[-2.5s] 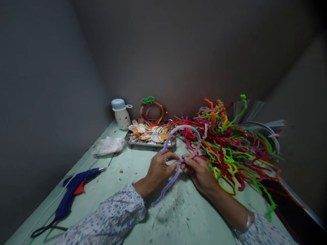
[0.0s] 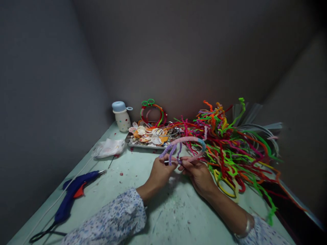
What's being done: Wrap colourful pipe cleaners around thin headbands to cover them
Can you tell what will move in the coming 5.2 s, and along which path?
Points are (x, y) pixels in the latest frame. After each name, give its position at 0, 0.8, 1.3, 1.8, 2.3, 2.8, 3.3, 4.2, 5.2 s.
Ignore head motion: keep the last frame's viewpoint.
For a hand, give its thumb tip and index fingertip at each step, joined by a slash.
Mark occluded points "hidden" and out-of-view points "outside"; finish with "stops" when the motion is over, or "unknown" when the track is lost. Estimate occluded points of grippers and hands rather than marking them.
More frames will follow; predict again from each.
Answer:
pink, blue and purple wrapped headband: (186, 139) (183, 144) (183, 146) (182, 146) (181, 137) (186, 130) (188, 135) (190, 142) (192, 139)
purple pipe cleaner: (175, 146) (178, 134) (175, 133) (175, 134) (177, 142) (178, 144) (174, 152) (176, 159) (163, 171)
left hand: (177, 162)/(177, 163) (175, 164)/(176, 165) (176, 163)/(175, 165) (176, 163)/(174, 167) (175, 161)/(176, 165) (178, 162)/(180, 159) (178, 163)/(181, 160) (179, 161)/(179, 161) (170, 149)/(178, 154)
right hand: (183, 161)/(181, 159) (181, 162)/(179, 160) (181, 162)/(178, 161) (180, 162)/(179, 166) (182, 161)/(179, 160) (186, 159)/(183, 159) (186, 160)/(183, 159) (185, 159)/(183, 158) (183, 146)/(178, 144)

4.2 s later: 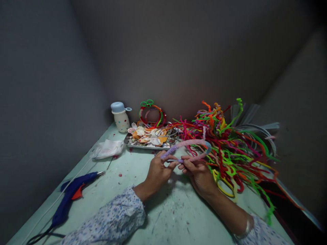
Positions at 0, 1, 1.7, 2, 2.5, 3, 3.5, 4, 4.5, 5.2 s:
pink, blue and purple wrapped headband: (189, 142) (191, 140) (177, 113) (177, 117) (170, 126) (168, 123) (167, 125) (166, 127) stops
purple pipe cleaner: (175, 160) (162, 171) (200, 174) (196, 170) (195, 176) (194, 175) (193, 178) (192, 180) (189, 182) (185, 188)
left hand: (178, 162)/(178, 161) (169, 149)/(177, 154) (167, 156)/(171, 157) (170, 157)/(172, 155) (173, 159)/(173, 158) (172, 156)/(171, 155) (174, 158)/(177, 156) (174, 160)/(174, 163) stops
right hand: (184, 160)/(182, 158) (182, 147)/(177, 145) (192, 146)/(188, 146) (188, 147)/(186, 146) (182, 151)/(178, 149) (180, 151)/(176, 152) (180, 150)/(177, 151) (178, 152)/(175, 154) stops

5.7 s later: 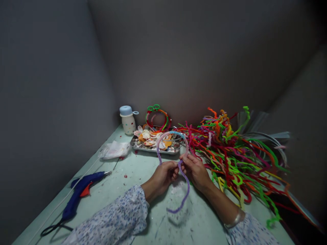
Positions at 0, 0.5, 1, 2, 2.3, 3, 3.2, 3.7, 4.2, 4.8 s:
pink, blue and purple wrapped headband: (172, 133) (175, 131) (175, 130) (177, 141) (178, 139) (175, 144) (176, 144) (175, 146) (175, 146) (176, 150)
purple pipe cleaner: (188, 192) (189, 189) (188, 189) (161, 155) (164, 150) (167, 144) (168, 143) (169, 147) (168, 148) (167, 145)
left hand: (178, 165)/(180, 169) (180, 169)/(182, 167) (180, 164)/(177, 163) (178, 162)/(174, 165) (179, 161)/(176, 163) (175, 163)/(173, 167) (176, 160)/(174, 166) (174, 160)/(172, 167) (174, 161)/(173, 167) (175, 161)/(176, 166)

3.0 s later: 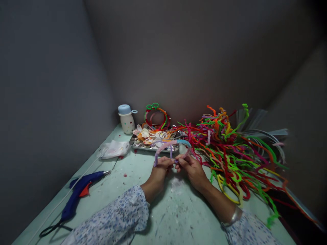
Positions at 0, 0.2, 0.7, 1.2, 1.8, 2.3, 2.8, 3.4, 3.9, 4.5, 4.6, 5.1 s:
pink, blue and purple wrapped headband: (174, 142) (175, 142) (175, 145) (174, 145) (176, 148) (179, 146) (182, 154) (183, 158) (185, 160) (184, 159) (182, 160) (180, 156)
purple pipe cleaner: (166, 142) (167, 142) (168, 146) (168, 146) (166, 144) (167, 140) (168, 141) (169, 149) stops
left hand: (175, 161)/(172, 165) (175, 159)/(174, 164) (173, 158)/(172, 166) (174, 160)/(173, 165) (175, 159)/(175, 165) (175, 160)/(174, 161) (175, 161)/(179, 161) (175, 162)/(177, 161) (174, 161)/(177, 159) (173, 163)/(176, 163) (174, 162)/(176, 163) (174, 159)/(177, 160)

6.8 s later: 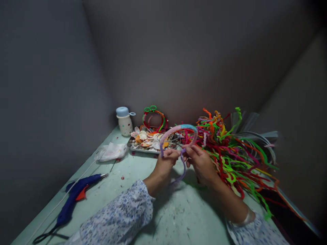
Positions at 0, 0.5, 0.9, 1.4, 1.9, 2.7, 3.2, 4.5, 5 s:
pink, blue and purple wrapped headband: (179, 127) (174, 132) (173, 132) (173, 130) (171, 132) (177, 130) (178, 129) (184, 149) (186, 148)
purple pipe cleaner: (183, 171) (182, 176) (191, 180) (197, 179) (196, 180) (194, 179) (193, 180) (167, 164) (168, 163)
left hand: (181, 151)/(180, 156) (181, 156)/(179, 160) (183, 157)/(180, 161) (184, 158)/(181, 164) (183, 159)/(183, 163) (184, 161)/(185, 161) (183, 160)/(179, 157) (183, 159)/(179, 160) (182, 158)/(181, 160)
right hand: (187, 147)/(183, 147) (183, 154)/(179, 152) (183, 154)/(180, 154) (183, 154)/(182, 156) (184, 152)/(182, 154) (186, 152)/(183, 154) (185, 152)/(183, 154) stops

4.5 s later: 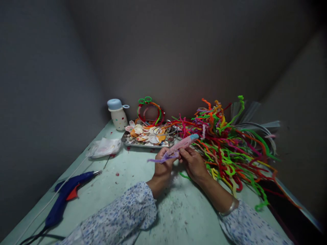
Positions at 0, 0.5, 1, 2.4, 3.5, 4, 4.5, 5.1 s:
pink, blue and purple wrapped headband: (181, 143) (183, 142) (179, 136) (189, 147) (189, 147) (185, 147) (183, 146) (184, 151)
purple pipe cleaner: (163, 160) (164, 158) (160, 155) (169, 162) (163, 143) (165, 137) (166, 139) (166, 143)

